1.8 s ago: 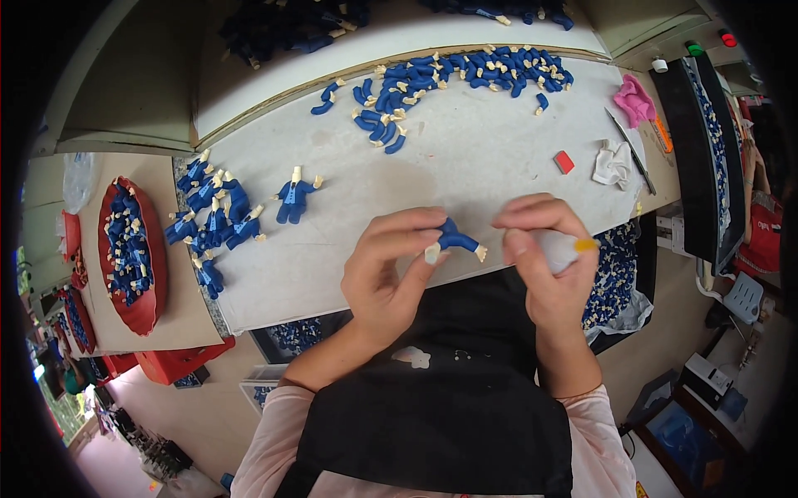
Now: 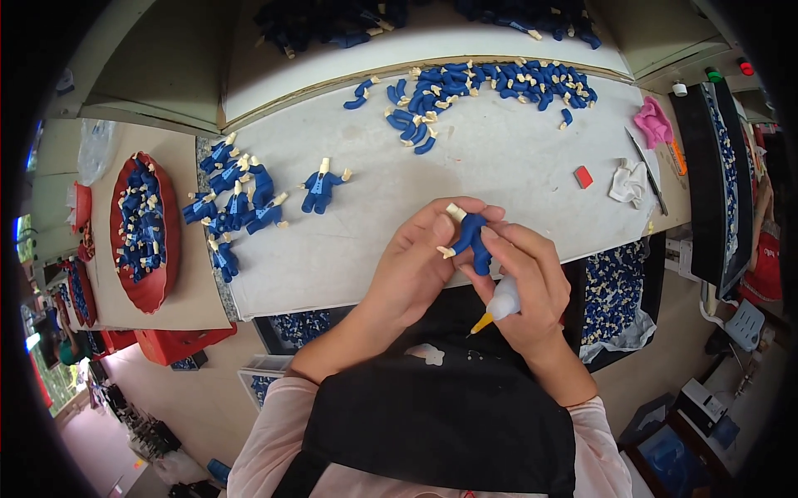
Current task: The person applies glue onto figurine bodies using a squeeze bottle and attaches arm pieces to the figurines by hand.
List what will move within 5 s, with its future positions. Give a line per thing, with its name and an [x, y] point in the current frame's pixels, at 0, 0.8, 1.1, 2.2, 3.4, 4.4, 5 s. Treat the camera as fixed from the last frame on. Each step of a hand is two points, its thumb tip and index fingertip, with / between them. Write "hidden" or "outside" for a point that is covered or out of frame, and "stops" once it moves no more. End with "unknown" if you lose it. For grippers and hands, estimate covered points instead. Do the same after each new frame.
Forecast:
translucent glue squeeze bottle with yellow nozzle: [503, 301] [519, 290] [545, 262] [554, 257] [581, 249] [560, 314] [551, 316]
blue headless figurine: [470, 237] [440, 230] [350, 183] [327, 178] stops
blue headless figurine: hidden hidden hidden hidden [482, 228] [493, 247] [494, 249]
left hand: [452, 219]/[476, 204] [434, 213]/[445, 201] [355, 183]/[351, 163] outside [482, 220]/[491, 180] [475, 237]/[495, 201] [479, 238]/[501, 202]
right hand: [473, 258]/[495, 228] [471, 272]/[504, 235] [501, 249]/[536, 211] [524, 247]/[548, 213] [558, 266]/[585, 223] [519, 336]/[576, 305] [510, 333]/[566, 307]

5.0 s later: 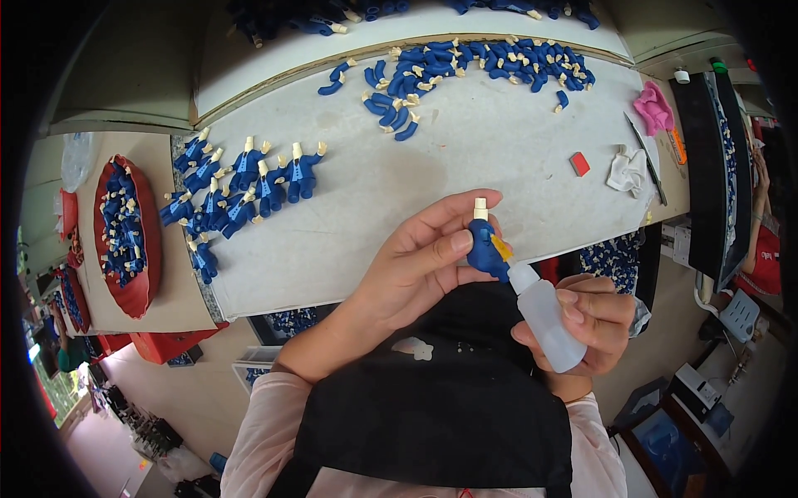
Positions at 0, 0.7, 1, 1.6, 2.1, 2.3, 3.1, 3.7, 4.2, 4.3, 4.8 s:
translucent glue squeeze bottle with yellow nozzle: [545, 319] [538, 318] [539, 318] [545, 314] [543, 314] [543, 313] [594, 113] [567, 110] [562, 271] [557, 276] [548, 293]
blue headless figurine: [484, 244] [474, 231] [473, 227] [486, 244] [484, 243] [483, 241] [457, 224] [460, 218] [478, 231] [481, 234] [483, 243]
small blue figurine arm piece: [562, 100] [562, 100] [562, 100] [562, 100] [562, 100] [562, 100] [563, 100] [539, 94] [501, 233] [497, 234] [499, 245]
left hand: [466, 233]/[490, 192] [462, 227]/[480, 182] [461, 225]/[479, 180] [470, 232]/[496, 196] [470, 232]/[497, 196] [469, 232]/[492, 194] [436, 216]/[460, 177] [438, 210]/[463, 176] [461, 224]/[479, 188] [463, 229]/[482, 191] [473, 240]/[489, 201]
right hand: [500, 334]/[562, 312] [494, 337]/[553, 316] [496, 335]/[553, 309] [504, 329]/[562, 303] [503, 326]/[562, 303] [504, 329]/[561, 300] [571, 113]/[585, 109] [552, 110]/[562, 104] [505, 244]/[515, 230] [502, 244]/[513, 230] [502, 253]/[515, 241]

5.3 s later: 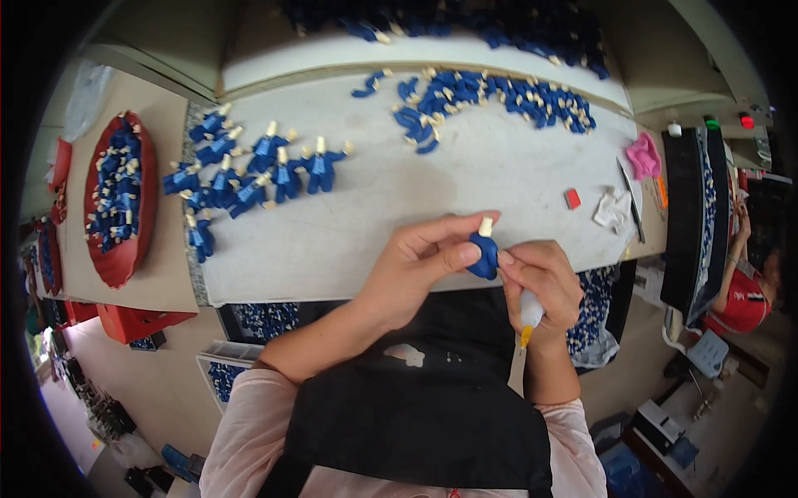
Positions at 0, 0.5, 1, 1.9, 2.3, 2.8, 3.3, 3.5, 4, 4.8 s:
translucent glue squeeze bottle with yellow nozzle: [530, 310] [519, 272] [529, 254] [517, 260] [519, 266] [533, 279] [509, 314] [513, 318] [515, 329] [512, 327]
blue headless figurine: [483, 251] [479, 234] [490, 212] [484, 223] [483, 232] [495, 232] [488, 253] [488, 256] [497, 267] [491, 268]
small blue figurine arm piece: [493, 255] [478, 256] hidden hidden hidden [512, 242] [499, 262] [501, 264] [497, 270] [498, 277]
left hand: [476, 257]/[489, 223] [465, 226]/[480, 199] [480, 209]/[496, 183] [482, 220]/[484, 198] [479, 228]/[481, 206] [489, 230]/[498, 202] [484, 252]/[496, 223] [488, 254]/[502, 231] [481, 244]/[507, 237] [482, 272]/[502, 239]
right hand: [502, 273]/[503, 262] [495, 247]/[497, 244] [506, 229]/[506, 225] [494, 237]/[505, 231] [495, 245]/[506, 236] [512, 244]/[521, 239] [497, 276]/[507, 264] [488, 282]/[504, 273] [483, 291]/[505, 282] [482, 288]/[503, 286]

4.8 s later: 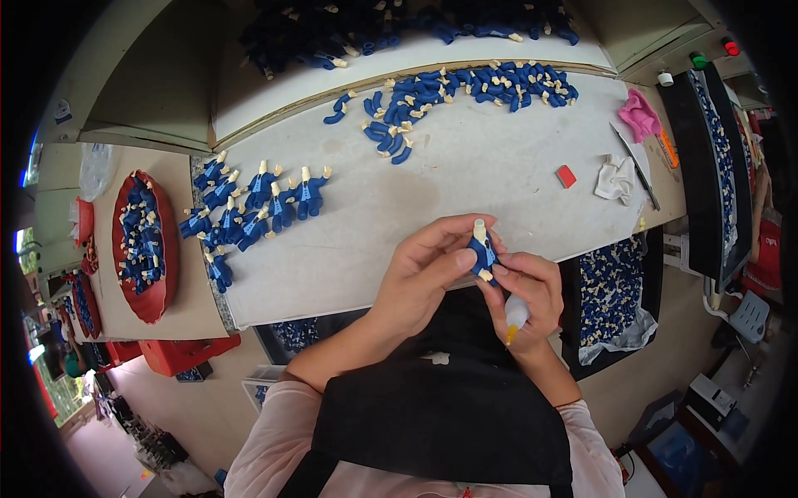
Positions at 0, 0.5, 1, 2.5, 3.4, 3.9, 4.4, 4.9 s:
translucent glue squeeze bottle with yellow nozzle: [516, 312] [512, 313] [508, 307] [555, 337] [542, 333] [527, 333] [527, 335] [535, 328]
blue headless figurine: [483, 253] [482, 251] [478, 247] [480, 274] [481, 275] [478, 269] [474, 263] [478, 261]
small blue figurine arm piece: [480, 261] [473, 256] [467, 251] hidden hidden [466, 254] [458, 252] [464, 248]
left hand: [470, 258]/[488, 220] [461, 242]/[487, 215] [456, 237]/[481, 212] [469, 260]/[500, 236] [471, 260]/[498, 238] [475, 261]/[488, 235] [473, 261]/[479, 232] [477, 257]/[489, 232]
right hand: [480, 275]/[498, 269] [477, 276]/[493, 268] [473, 273]/[488, 265] [514, 357]/[568, 324] [500, 348]/[555, 324] [484, 341]/[535, 331] [482, 344]/[536, 332] [495, 340]/[547, 316]

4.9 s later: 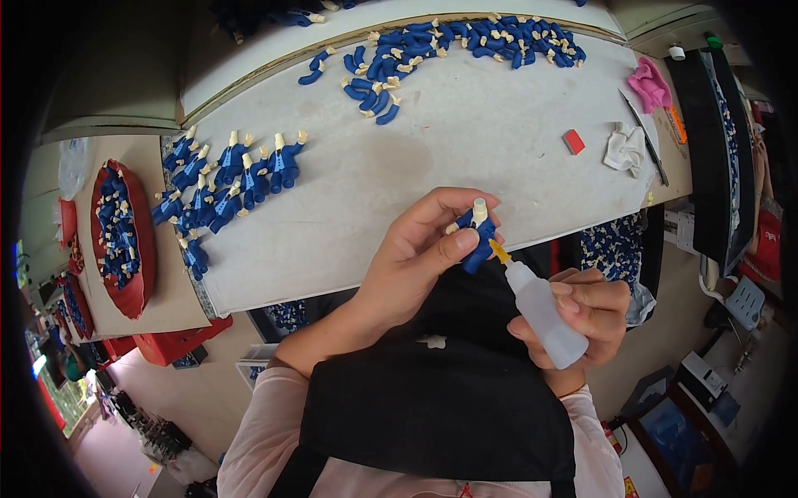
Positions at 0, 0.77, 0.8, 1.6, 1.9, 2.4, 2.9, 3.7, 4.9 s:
translucent glue squeeze bottle with yellow nozzle: [544, 316] [580, 213] [564, 188] [507, 161] [562, 208] [558, 231] [547, 224] [685, 210] [534, 243]
blue headless figurine: [478, 237] [450, 219] [443, 220] [380, 206] [449, 206] [478, 228] [470, 228] [462, 229] [457, 215]
small blue figurine arm piece: [461, 222] hidden hidden hidden hidden hidden [453, 209] hidden [439, 201]
small blue figurine arm piece: hidden hidden hidden [457, 150] [509, 185] [523, 198] [517, 195] [666, 196] [489, 208]
left hand: [477, 233]/[490, 203] [441, 211]/[460, 176] [429, 212]/[449, 176] [359, 205]/[376, 167] [433, 192]/[456, 161] [472, 220]/[487, 187] [465, 224]/[478, 189] [452, 218]/[465, 189] [450, 214]/[452, 178]
right hand: [497, 327]/[559, 304] [552, 206]/[581, 195] [530, 192]/[556, 176] [460, 162]/[464, 147] [511, 200]/[519, 181] [518, 210]/[526, 195] [512, 199]/[517, 184] [672, 199]/[672, 198] [486, 220]/[501, 204]

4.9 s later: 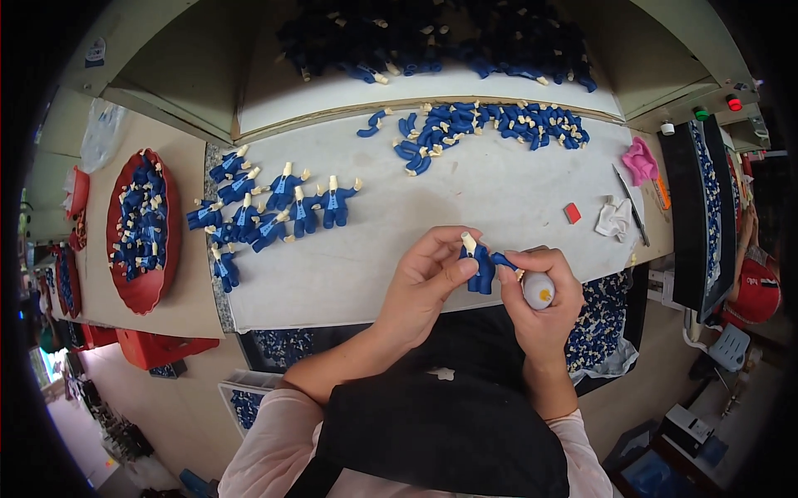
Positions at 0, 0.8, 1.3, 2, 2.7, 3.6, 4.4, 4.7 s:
translucent glue squeeze bottle with yellow nozzle: [537, 290] [532, 294] [527, 300] [532, 303] [526, 286] [518, 285] [515, 278] [513, 277]
blue headless figurine: [478, 265] [479, 267] [478, 270] [481, 273] [480, 261] [481, 254] [476, 248] [476, 247]
small blue figurine arm piece: [464, 253] [464, 258] [463, 261] [462, 272] [463, 262] hidden hidden hidden
small blue figurine arm piece: [504, 261] [501, 263] [499, 265] [500, 273] [499, 263] [495, 259] [490, 254] [489, 254]
left hand: [473, 263]/[475, 235] [478, 270]/[480, 239] [478, 275]/[483, 242] [476, 280]/[480, 253] [474, 266]/[481, 240] [470, 262]/[481, 237] [468, 257]/[477, 233] [469, 256]/[477, 230]
right hand: [500, 270]/[514, 259] [501, 270]/[508, 259] [499, 273]/[508, 262] [493, 279]/[507, 271] [493, 270]/[503, 261] [486, 273]/[499, 259] [487, 262]/[494, 255] [487, 260]/[493, 254]

